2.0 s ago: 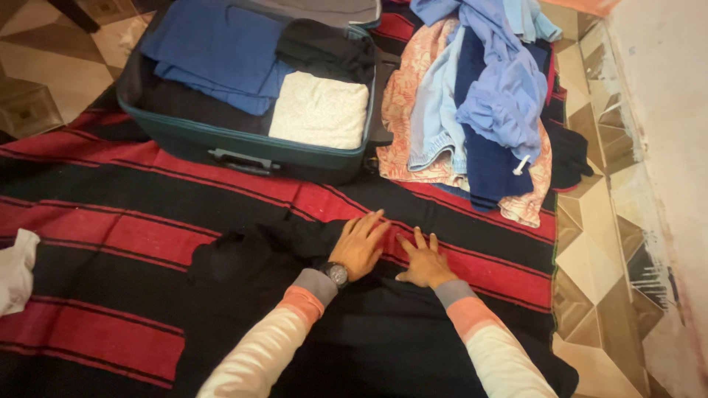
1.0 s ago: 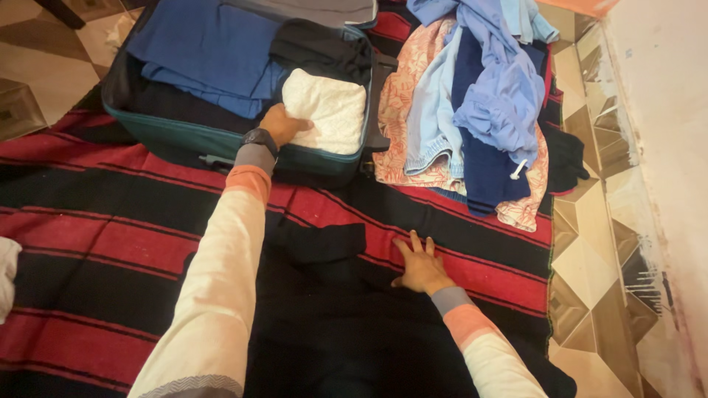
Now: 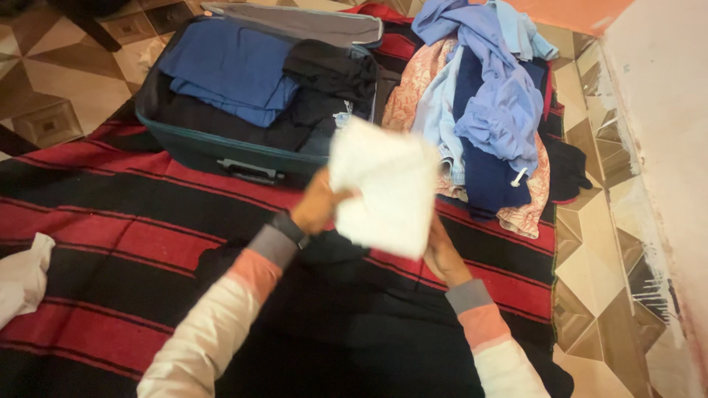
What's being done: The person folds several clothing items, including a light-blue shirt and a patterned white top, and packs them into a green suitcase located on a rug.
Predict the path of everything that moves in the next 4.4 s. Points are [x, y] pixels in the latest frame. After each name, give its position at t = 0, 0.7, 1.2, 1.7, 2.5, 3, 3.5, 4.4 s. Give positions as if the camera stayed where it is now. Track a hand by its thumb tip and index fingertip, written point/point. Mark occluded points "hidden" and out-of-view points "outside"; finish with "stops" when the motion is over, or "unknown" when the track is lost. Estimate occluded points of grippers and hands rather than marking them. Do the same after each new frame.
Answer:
white patterned polo shirt: [383, 186] [407, 239] [395, 247] [389, 246] [393, 238] [391, 239] [389, 243] [418, 251]
left hand: [357, 195]/[359, 166] [371, 252]/[354, 227] [363, 259]/[366, 231] [369, 257]/[355, 223] [370, 266]/[371, 227] [369, 257]/[367, 220] [369, 257]/[373, 228] [364, 256]/[349, 225]
right hand: [414, 234]/[408, 208] [420, 251]/[430, 240] [376, 279]/[388, 249] [388, 264]/[396, 246] [372, 286]/[379, 238] [380, 279]/[373, 255] [411, 263]/[418, 247] [450, 272]/[462, 243]

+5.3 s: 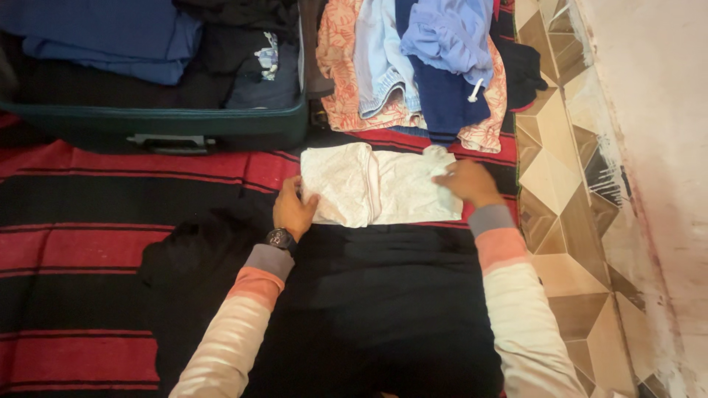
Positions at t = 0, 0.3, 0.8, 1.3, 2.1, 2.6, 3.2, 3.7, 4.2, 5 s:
white patterned polo shirt: [383, 186] [401, 184] [403, 185] [406, 183] [402, 181] [404, 183] [398, 182] [344, 188] [363, 183] [364, 184]
left hand: [317, 196]/[299, 179] [318, 194]/[301, 178] [316, 194]/[299, 180] [317, 201]/[300, 179] [321, 202]/[300, 186] [320, 196]/[300, 183] [329, 212]/[310, 171] [248, 188]/[214, 191] [325, 213]/[306, 178] [314, 217]/[313, 184]
right hand: [434, 183]/[448, 179] [489, 180]/[495, 175] [489, 167]/[495, 166] [369, 210]/[375, 180] [366, 202]/[371, 183] [360, 199]/[361, 163] [336, 223]/[317, 180] [353, 192]/[344, 172] [416, 172]/[418, 156] [485, 187]/[490, 191]

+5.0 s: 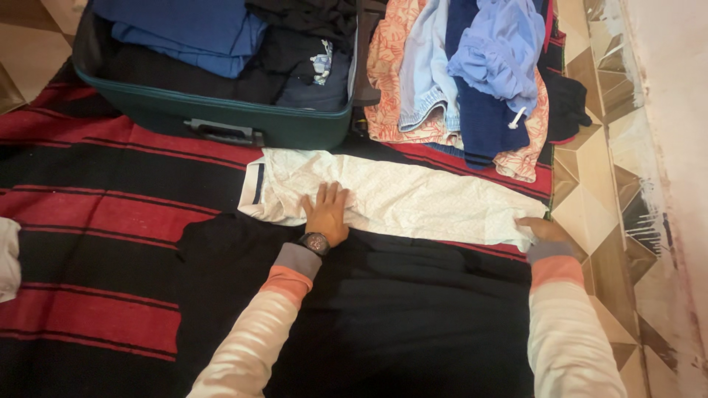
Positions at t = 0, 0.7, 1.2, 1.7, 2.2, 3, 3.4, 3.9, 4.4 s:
white patterned polo shirt: [393, 198] [403, 198] [399, 208] [394, 211] [399, 215] [407, 212] [408, 197] [409, 201] [408, 203]
left hand: [341, 223]/[344, 190] [335, 211]/[338, 209] [349, 229]/[344, 221] [326, 220]/[329, 211] [331, 211]/[331, 205] [331, 159]/[333, 162] [347, 140]/[337, 130] [365, 152]/[349, 138] [338, 205]/[333, 186]
right hand: [515, 218]/[519, 222] [543, 220]/[551, 223] [545, 221]/[553, 232] [526, 224]/[546, 233] [534, 233]/[546, 235] [590, 198]/[591, 192] [559, 168]/[589, 150] [522, 183]/[540, 179] [516, 214]/[523, 207]

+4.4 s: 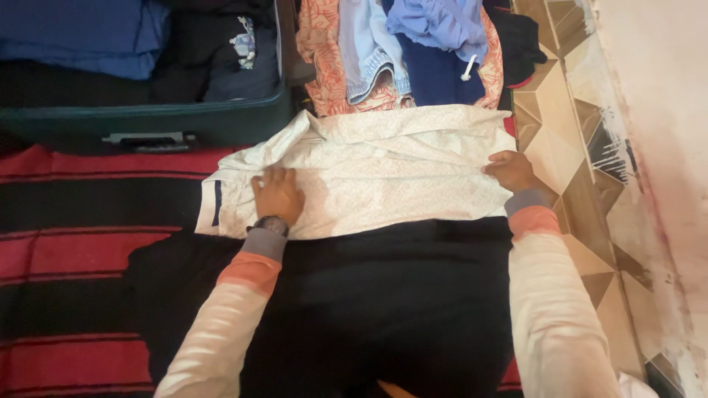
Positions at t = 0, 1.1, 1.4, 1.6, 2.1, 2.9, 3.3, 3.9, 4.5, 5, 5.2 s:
white patterned polo shirt: [374, 177] [369, 170] [366, 173] [365, 174] [374, 177] [372, 174] [367, 182] [366, 189] [369, 186] [367, 183] [359, 184]
left hand: [301, 192]/[292, 172] [305, 186]/[293, 158] [298, 183]/[293, 165] [293, 186]/[297, 177] [305, 182]/[300, 176] [317, 209]/[314, 201] [313, 251]/[302, 243] [344, 325]/[318, 310] [331, 218]/[328, 213] [330, 256]/[324, 236] [318, 262]/[320, 251]
right hand: [483, 170]/[489, 162] [458, 169]/[452, 159] [437, 175]/[428, 158] [442, 185]/[434, 169] [447, 178]/[445, 167] [448, 177]/[452, 174] [472, 219]/[470, 211] [466, 212]/[478, 187] [426, 222]/[426, 221] [387, 222]/[391, 210] [380, 230]/[379, 210]

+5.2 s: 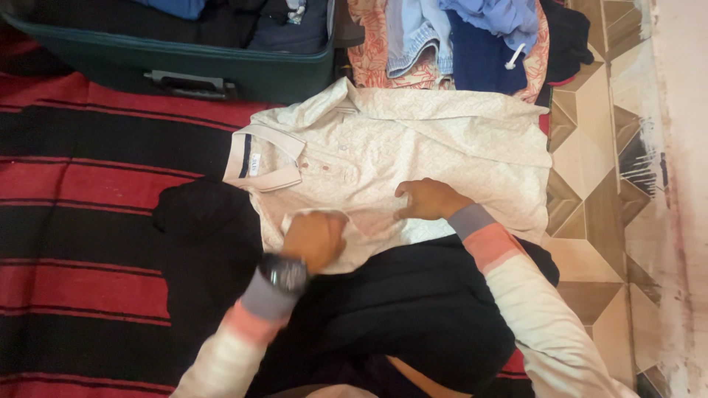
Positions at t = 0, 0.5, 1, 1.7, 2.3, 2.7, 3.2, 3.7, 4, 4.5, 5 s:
white patterned polo shirt: [387, 168] [391, 176] [396, 184] [398, 178] [401, 170] [400, 166] [404, 175] [409, 159] [396, 171] [403, 163] [401, 168]
left hand: [337, 239]/[340, 228] [368, 338]/[368, 319] [358, 190]/[353, 155] [361, 188]/[357, 156] [361, 188]/[356, 156] [359, 187]/[356, 155] [361, 189]/[357, 157] [364, 184]/[359, 151] [365, 181]/[360, 149] [365, 182]/[362, 152] [361, 177]/[359, 153]
right hand: [401, 217]/[400, 197] [402, 219]/[404, 198] [453, 170]/[459, 162] [484, 110]/[490, 109] [519, 129]/[535, 122] [531, 98]/[544, 87] [438, 123]/[436, 116] [354, 113]/[362, 93] [352, 133]/[354, 130] [406, 78]/[409, 60] [433, 185]/[434, 171]

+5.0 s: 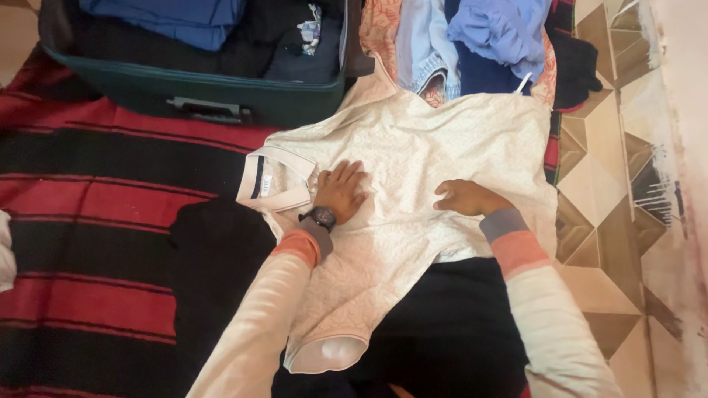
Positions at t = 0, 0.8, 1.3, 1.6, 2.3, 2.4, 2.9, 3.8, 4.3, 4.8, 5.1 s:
white patterned polo shirt: [404, 188] [408, 188] [422, 190] stops
left hand: [364, 197]/[362, 173] [333, 192]/[328, 183] [351, 196]/[353, 189] [354, 200]/[356, 193] [356, 200]/[357, 197] [357, 200]/[357, 197] [355, 196]/[352, 197] stops
right hand: [435, 204]/[437, 190] [421, 205]/[418, 194] [363, 204]/[367, 187] [367, 195]/[369, 187] [368, 198]/[369, 189] [369, 198]/[370, 189] [361, 198]/[364, 197] [364, 194]/[371, 189] [363, 193]/[367, 193] stops

